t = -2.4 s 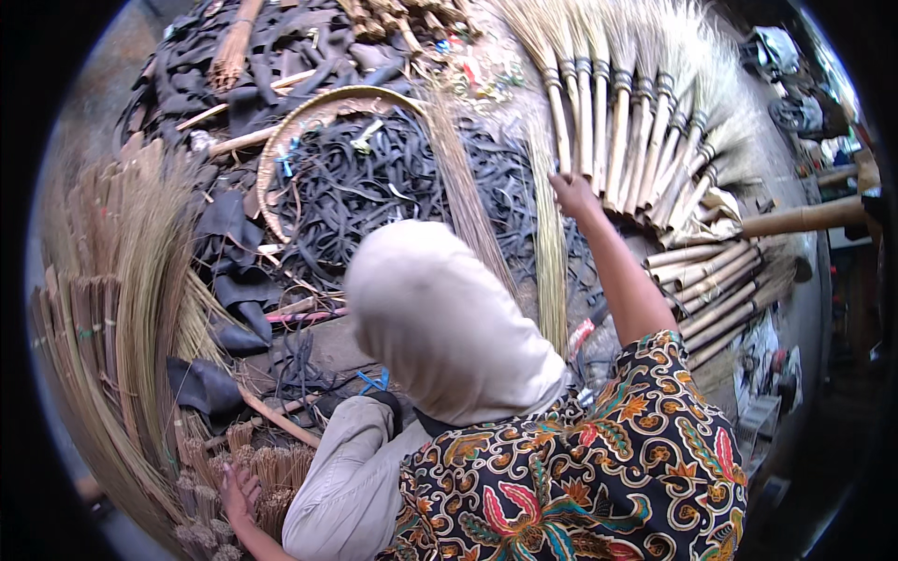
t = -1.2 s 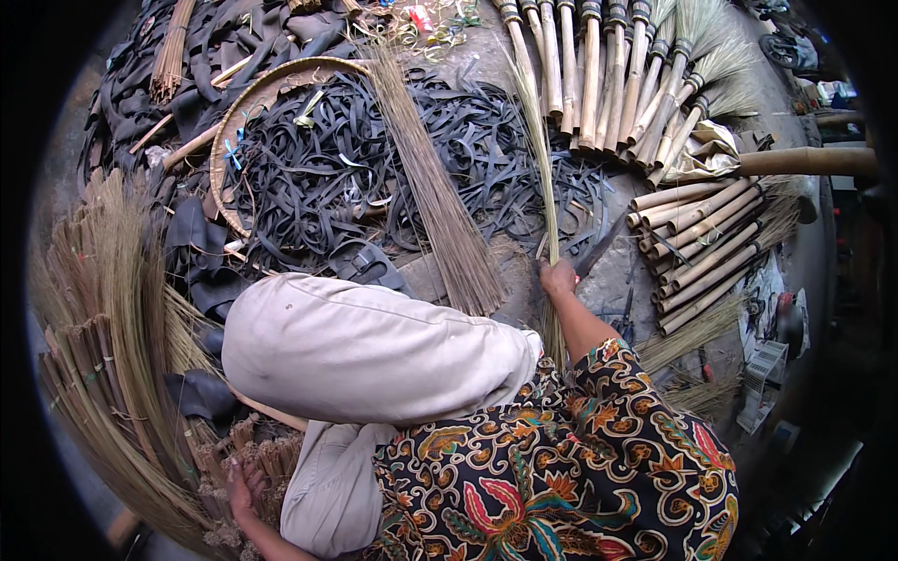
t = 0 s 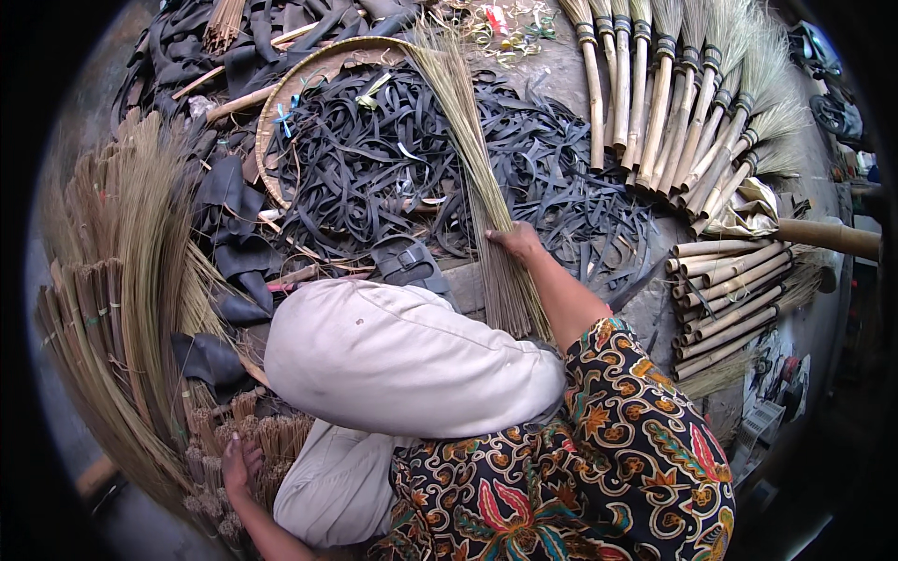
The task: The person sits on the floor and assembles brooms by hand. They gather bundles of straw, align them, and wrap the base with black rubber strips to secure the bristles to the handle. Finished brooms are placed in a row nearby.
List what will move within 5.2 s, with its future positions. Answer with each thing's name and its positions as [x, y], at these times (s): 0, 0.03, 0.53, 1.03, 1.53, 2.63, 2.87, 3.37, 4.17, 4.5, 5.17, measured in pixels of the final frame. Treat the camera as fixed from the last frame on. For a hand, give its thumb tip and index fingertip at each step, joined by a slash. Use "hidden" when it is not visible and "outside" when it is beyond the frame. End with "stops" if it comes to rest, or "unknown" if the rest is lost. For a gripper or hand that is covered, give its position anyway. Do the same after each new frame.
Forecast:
greenish straw bundle: [485, 189] [485, 189] [494, 181] [519, 180] [552, 172] outside [88, 243] [205, 255] [208, 269] [218, 252] [195, 262]
left hand: [233, 433]/[242, 435] [232, 433]/[241, 434] [230, 429]/[240, 431] [231, 430]/[240, 431] [215, 407]/[220, 399] [229, 303]/[168, 235] [235, 249]/[162, 233] [311, 310]/[301, 301] [320, 310]/[309, 301] [337, 307]/[328, 300] [345, 329]/[342, 328]
right hand: [485, 235]/[496, 231] [487, 234]/[496, 231] [488, 231]/[502, 237] [514, 217]/[522, 220] [538, 209]/[547, 218] outside/[274, 0] [53, 370]/[63, 321] [240, 343]/[236, 322] [253, 354]/[246, 334] [274, 344]/[265, 326] [229, 320]/[239, 319]

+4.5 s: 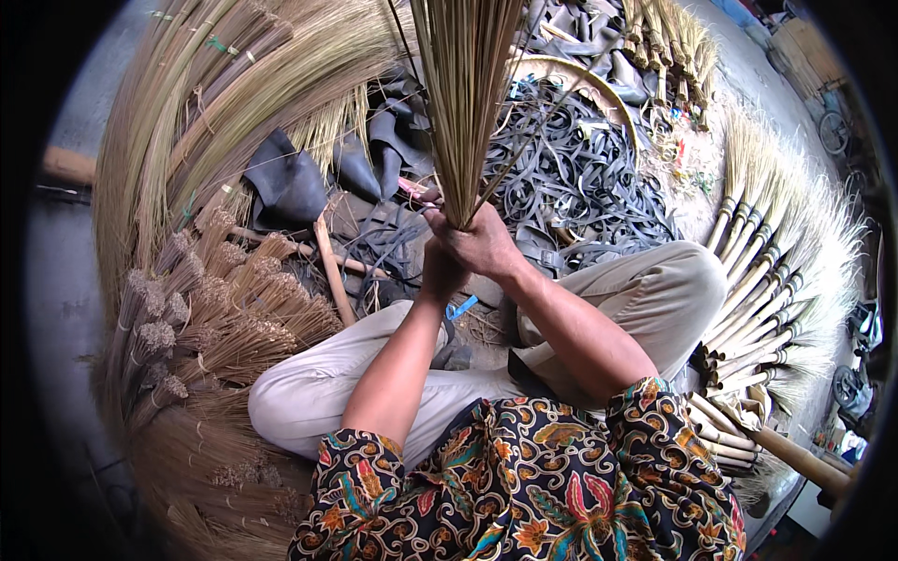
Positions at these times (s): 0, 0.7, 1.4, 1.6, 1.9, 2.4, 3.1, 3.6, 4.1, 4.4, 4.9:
greenish straw bundle: [463, 112] [501, 102] [502, 72] [506, 54] [367, 65] [256, 148] [336, 104] [379, 101] [462, 149] [384, 91] [407, 101]
black rubber strip: hidden hidden hidden hidden hidden [412, 231] [301, 209] [308, 217] [375, 280] [337, 232] [328, 219]
left hand: [470, 242]/[467, 231] [509, 261]/[501, 258] [478, 257]/[462, 244] [437, 240]/[424, 224] [324, 210]/[310, 191] [262, 224]/[252, 218] [282, 219]/[266, 204] [304, 230]/[292, 210] [391, 315]/[400, 303] [353, 247]/[334, 244] [336, 242]/[334, 236]
right hand: [430, 219]/[428, 199] [455, 162]/[451, 171] [437, 173]/[440, 183] [416, 145]/[409, 157] [370, 135]/[350, 151] [414, 237]/[414, 231] [312, 214]/[320, 221] [316, 221]/[327, 236] [378, 257]/[377, 243] [333, 347]/[331, 357] [319, 220]/[335, 207]

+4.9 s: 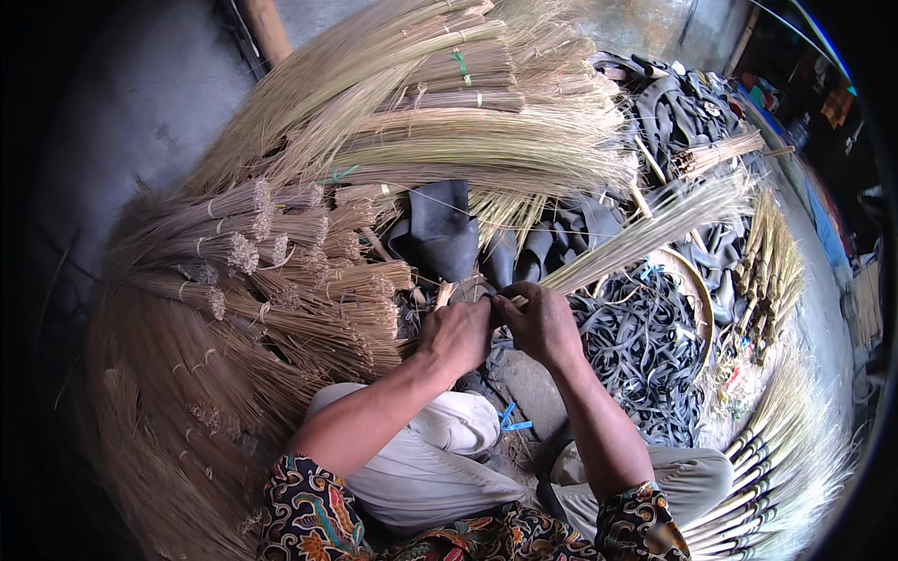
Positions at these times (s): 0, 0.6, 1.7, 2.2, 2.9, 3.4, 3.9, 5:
greenish straw bundle: [606, 258] [595, 241] [621, 263] [598, 271] [638, 264] [623, 274] [597, 270] [563, 191]
black rubber strip: [492, 302] [494, 306] [507, 322] [513, 327] [524, 315] [532, 316] [529, 306] [533, 262]
left hand: [483, 323]/[481, 316] [476, 306]/[475, 294] [501, 331]/[496, 317] [515, 325]/[489, 324] [541, 336]/[523, 318] [520, 328]/[513, 320] [514, 327]/[508, 314] [536, 273]/[518, 278]
right hand: [495, 302]/[505, 297] [502, 333]/[501, 341] [517, 307]/[508, 324] [537, 357]/[531, 377] [559, 346]/[562, 325] [548, 312]/[557, 303] [544, 307]/[542, 284] [546, 286]/[556, 282]

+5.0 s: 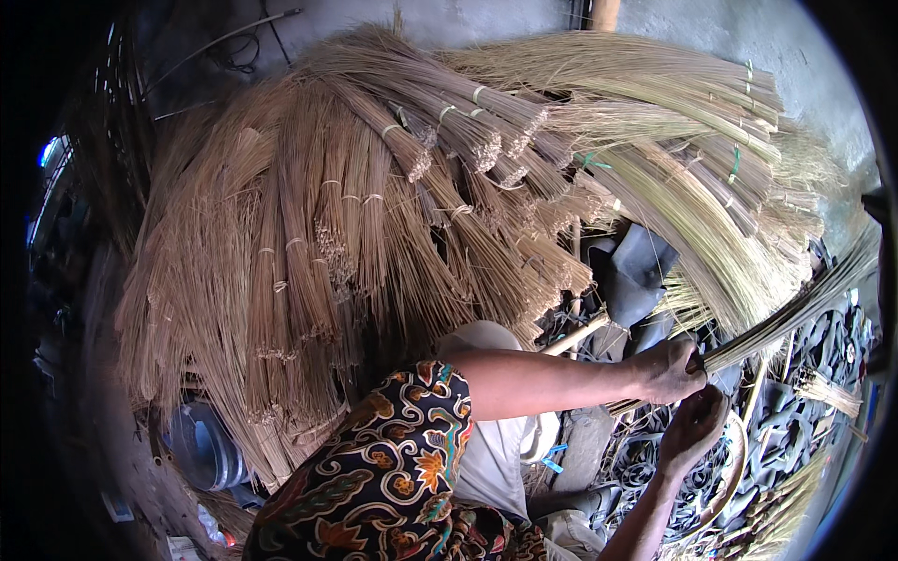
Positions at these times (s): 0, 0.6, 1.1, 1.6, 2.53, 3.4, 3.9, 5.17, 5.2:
greenish straw bundle: [758, 338] [766, 353] [738, 303] [759, 349] [696, 335] [747, 417] hidden hidden hidden
black rubber strip: [696, 365] [696, 376] [656, 403] [644, 448] hidden [649, 454] hidden hidden hidden
left hand: [702, 377]/[684, 368] [692, 393]/[677, 378] [744, 373]/[719, 381] [726, 445]/[718, 437] [644, 441]/[631, 435] [703, 432]/[698, 404] [618, 287]/[604, 283] [414, 142]/[408, 156] [408, 141]/[405, 154]
right hand: [696, 390]/[702, 393] [695, 396]/[712, 387] [614, 416]/[615, 419] [606, 447]/[602, 457] [655, 464]/[643, 463] [633, 460]/[641, 460] unknown

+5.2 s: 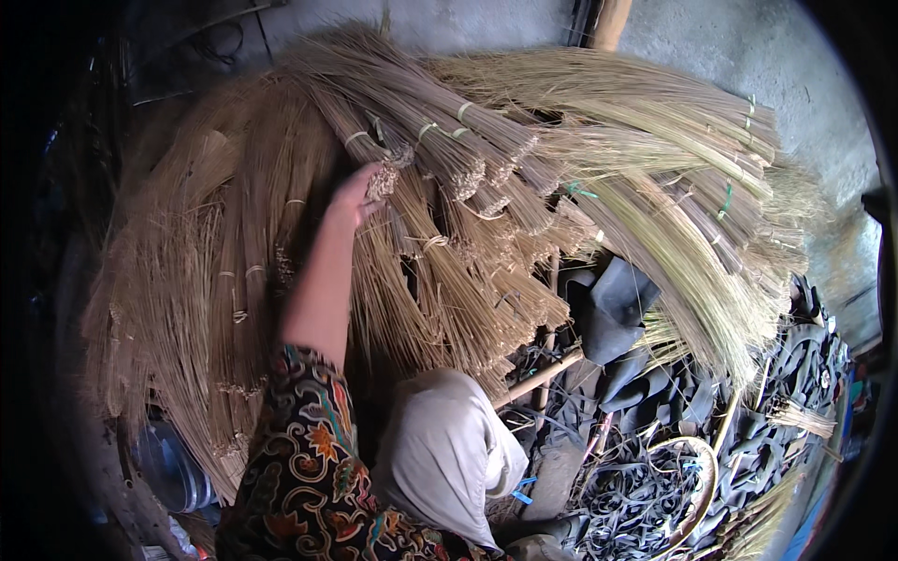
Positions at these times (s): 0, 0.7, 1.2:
tied brown straw bundle: [348, 129] [466, 197] [601, 223]
left hand: [382, 159]/[379, 171] [544, 257]/[555, 255] [669, 265]/[662, 219]
right hand: outside [689, 483]/[730, 451] [584, 429]/[616, 411]

